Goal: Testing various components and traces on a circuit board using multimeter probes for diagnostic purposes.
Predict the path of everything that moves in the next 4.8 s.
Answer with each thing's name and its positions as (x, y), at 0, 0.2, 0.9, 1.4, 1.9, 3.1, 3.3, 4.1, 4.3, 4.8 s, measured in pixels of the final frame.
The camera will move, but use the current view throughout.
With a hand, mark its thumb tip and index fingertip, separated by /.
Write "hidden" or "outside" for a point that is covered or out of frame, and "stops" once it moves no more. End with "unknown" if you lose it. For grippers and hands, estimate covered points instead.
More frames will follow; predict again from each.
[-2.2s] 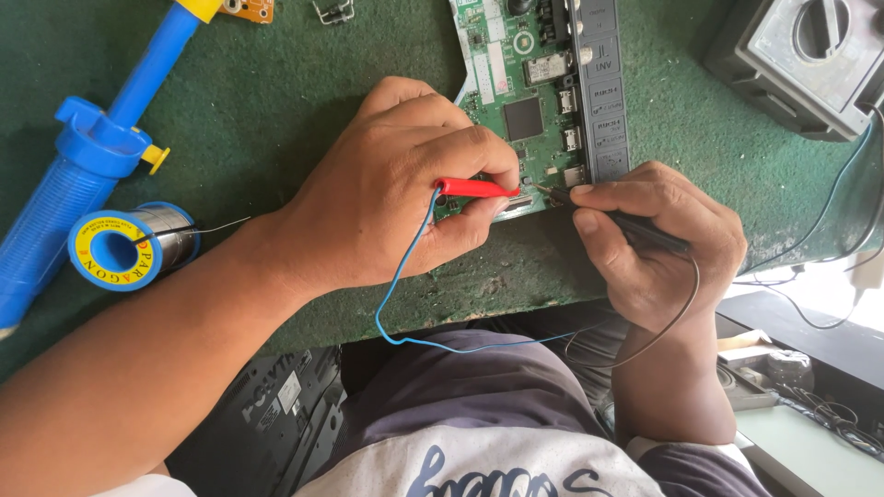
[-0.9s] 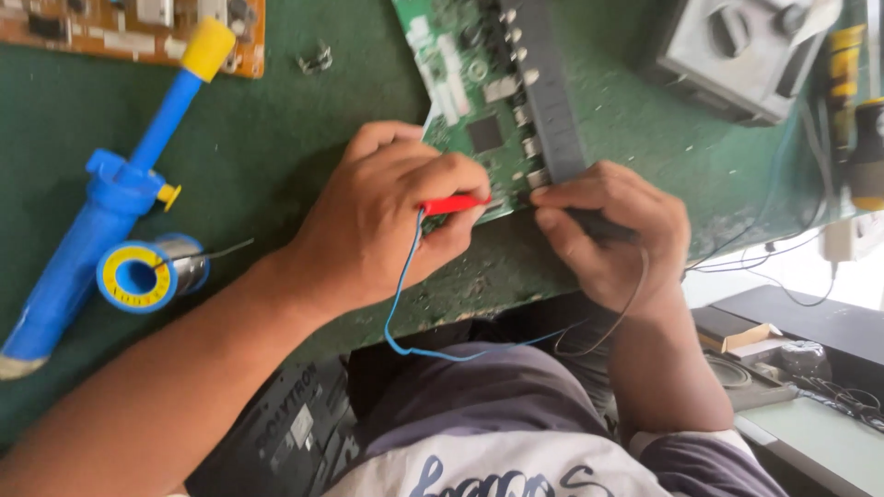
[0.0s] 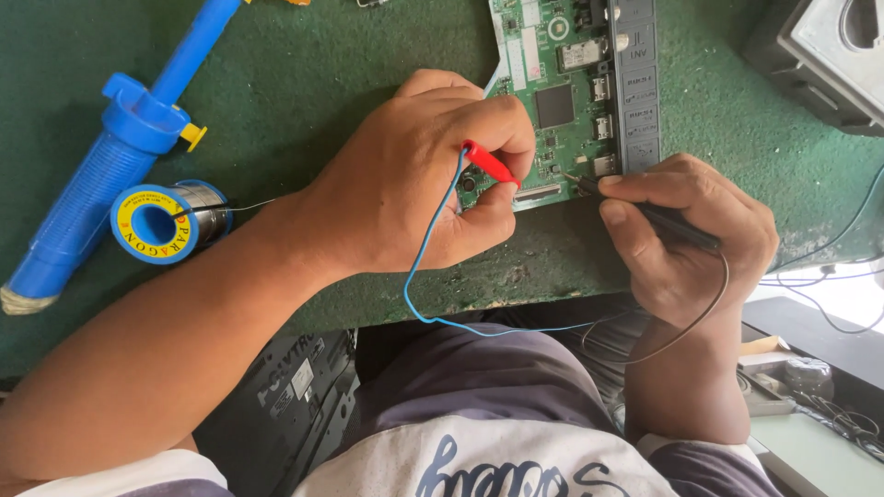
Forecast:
red multimeter probe: (492, 164) (489, 166) (491, 171) (487, 173) (489, 175) (479, 175) (480, 179) (481, 180) (481, 180) (486, 174)
left hand: (497, 186)/(503, 176) (490, 182)/(502, 178) (496, 185)/(505, 180) (503, 179)/(509, 181) (504, 183)/(514, 182) (445, 172)/(474, 166) (453, 173)/(475, 166) (447, 170)/(475, 160) (447, 173)/(478, 161) (472, 166)/(495, 162)
right hand: (612, 194)/(611, 188) (614, 196)/(611, 189) (610, 199)/(609, 192) (609, 199)/(610, 192) (615, 202)/(614, 191) (619, 203)/(631, 194) (620, 204)/(632, 192) (616, 201)/(630, 192) (616, 200)/(628, 190) (610, 196)/(623, 186)

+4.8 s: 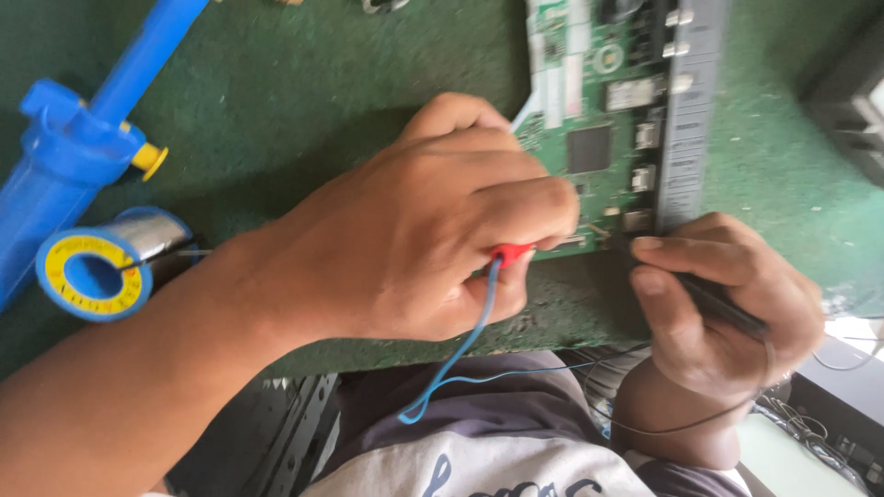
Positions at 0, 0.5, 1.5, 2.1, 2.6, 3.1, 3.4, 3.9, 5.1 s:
red multimeter probe: (515, 251) (511, 248) (508, 243) (515, 239) (511, 239) (510, 239) (509, 235) (510, 230) (512, 237)
black multimeter probe: (700, 290) (711, 294) (702, 287) (695, 283) (711, 288) (719, 290) (704, 285) (692, 281) (697, 280)
left hand: (496, 234)/(529, 243) (525, 238)/(542, 251) (516, 241)/(524, 253) (502, 237)/(517, 249) (541, 238)/(549, 247) (543, 246)/(555, 242) (538, 236)/(540, 246) (509, 246)/(529, 245) (514, 235)/(534, 246)
right hand: (641, 260)/(655, 248) (653, 271)/(647, 257) (641, 266)/(643, 252) (643, 253)/(648, 241) (663, 270)/(653, 255) (681, 282)/(669, 262) (643, 265)/(640, 249) (645, 253)/(643, 241) (645, 251)/(645, 241)

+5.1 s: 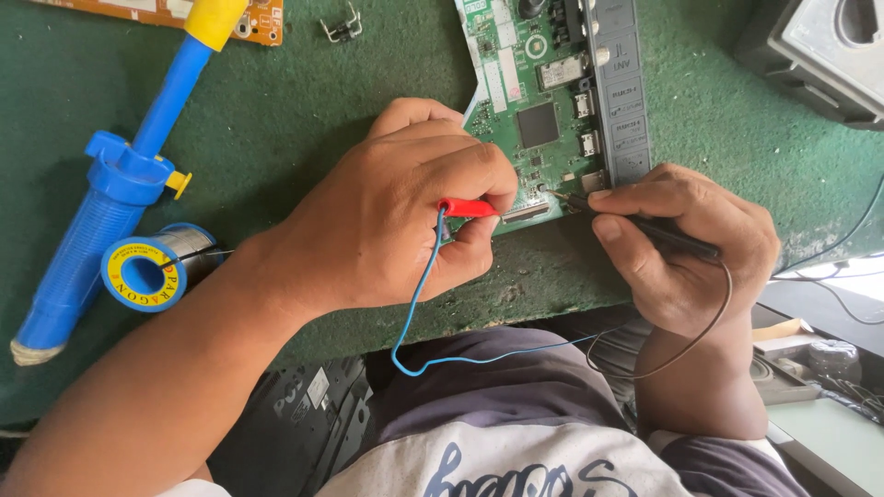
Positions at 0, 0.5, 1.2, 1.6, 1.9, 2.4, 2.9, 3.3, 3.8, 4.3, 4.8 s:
black multimeter probe: (652, 231) (657, 230) (653, 232) (646, 233) (654, 245) (640, 246) (651, 236) stops
right hand: (601, 212)/(603, 204) (607, 219)/(602, 210) (594, 216)/(597, 207) (595, 213)/(599, 205) (603, 224)/(609, 219) (584, 228)/(589, 223) (601, 218)/(610, 214) (599, 214)/(602, 209) stops

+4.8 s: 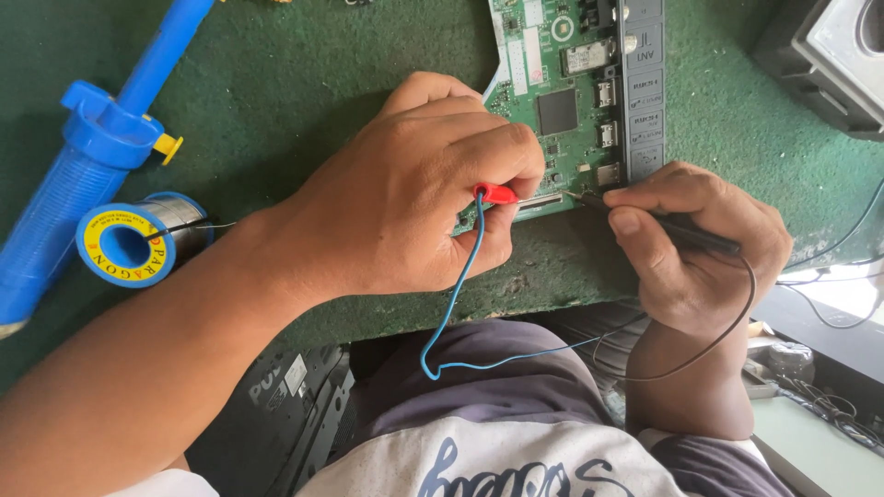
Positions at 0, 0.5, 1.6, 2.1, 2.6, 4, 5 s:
red multimeter probe: (499, 195) (498, 175) (502, 180) (500, 182) (497, 175) (517, 196) (483, 146)
black multimeter probe: (668, 226) (668, 225) (676, 228) (676, 228) (668, 227) (679, 208) (694, 269)
left hand: (494, 202)/(502, 200) (519, 188)/(517, 181) (530, 181)/(534, 178) (531, 186)/(541, 177) (520, 181)/(529, 175) (535, 220)/(537, 203) (519, 164)/(526, 146)
right hand: (620, 204)/(619, 199) (619, 203)/(619, 202) (619, 207)/(617, 205) (622, 212)/(619, 206) (616, 210)/(615, 204) (619, 196)/(606, 190) (647, 270)/(647, 253)

